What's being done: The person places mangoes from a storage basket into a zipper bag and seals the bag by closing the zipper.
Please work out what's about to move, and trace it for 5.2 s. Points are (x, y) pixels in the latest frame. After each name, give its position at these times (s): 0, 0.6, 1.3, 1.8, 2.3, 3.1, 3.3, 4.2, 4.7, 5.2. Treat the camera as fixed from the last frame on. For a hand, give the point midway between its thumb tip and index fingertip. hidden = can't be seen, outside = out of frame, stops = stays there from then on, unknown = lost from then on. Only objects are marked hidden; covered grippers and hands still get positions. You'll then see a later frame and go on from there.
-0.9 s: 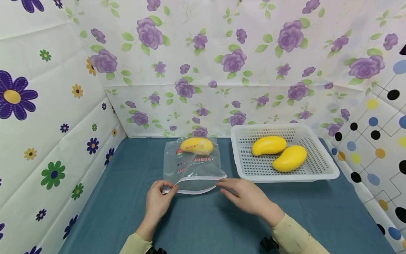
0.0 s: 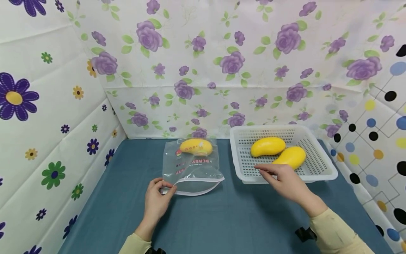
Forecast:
right hand: (253, 169) (275, 157) (288, 153) (284, 152) (288, 156) (286, 158) (286, 158) (287, 162) (289, 163) (284, 161)

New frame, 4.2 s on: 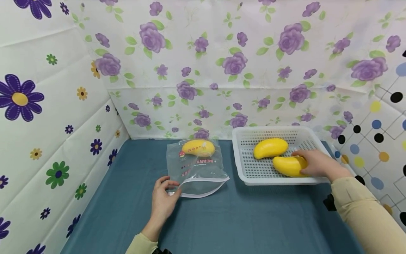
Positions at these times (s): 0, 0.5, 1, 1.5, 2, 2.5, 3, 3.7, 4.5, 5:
yellow mango: (292, 166) (291, 165) (289, 164) (290, 167) (287, 167) (287, 166) (286, 164) (286, 158) (277, 162) (271, 169)
right hand: (290, 163) (292, 165) (287, 163) (287, 166) (282, 165) (281, 161) (280, 160) (280, 157) (272, 163) (266, 170)

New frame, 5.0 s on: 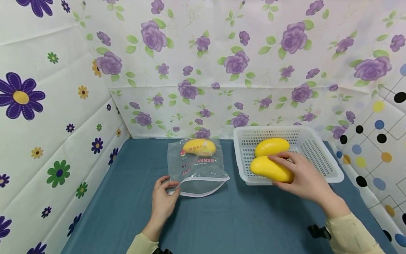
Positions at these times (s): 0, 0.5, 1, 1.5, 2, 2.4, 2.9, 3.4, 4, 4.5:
yellow mango: (272, 169) (263, 179) (258, 181) (246, 187) (229, 192) (216, 197) (204, 194) (202, 197) (198, 192) (198, 189)
right hand: (267, 170) (258, 180) (253, 182) (242, 188) (226, 193) (213, 197) (202, 194) (200, 197) (197, 193) (197, 190)

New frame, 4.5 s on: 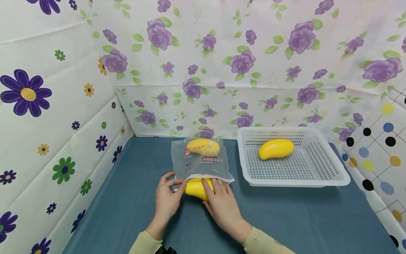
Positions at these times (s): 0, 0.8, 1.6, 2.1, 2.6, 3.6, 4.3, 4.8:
yellow mango: (202, 188) (202, 183) (205, 173) (205, 166) (205, 164) stops

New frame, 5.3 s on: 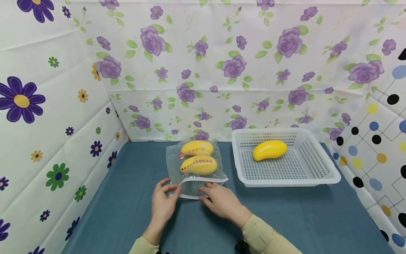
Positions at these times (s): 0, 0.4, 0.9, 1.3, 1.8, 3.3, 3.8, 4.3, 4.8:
right hand: (197, 192) (198, 191) (201, 187) (210, 184) (221, 181) (259, 164) (261, 156) (264, 149) (266, 147)

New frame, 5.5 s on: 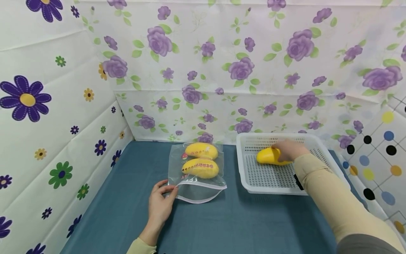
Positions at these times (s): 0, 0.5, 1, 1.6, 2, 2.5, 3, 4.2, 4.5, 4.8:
right hand: (272, 154) (272, 158) (272, 158) (272, 159) (273, 160) (273, 159) (276, 156) (270, 161) stops

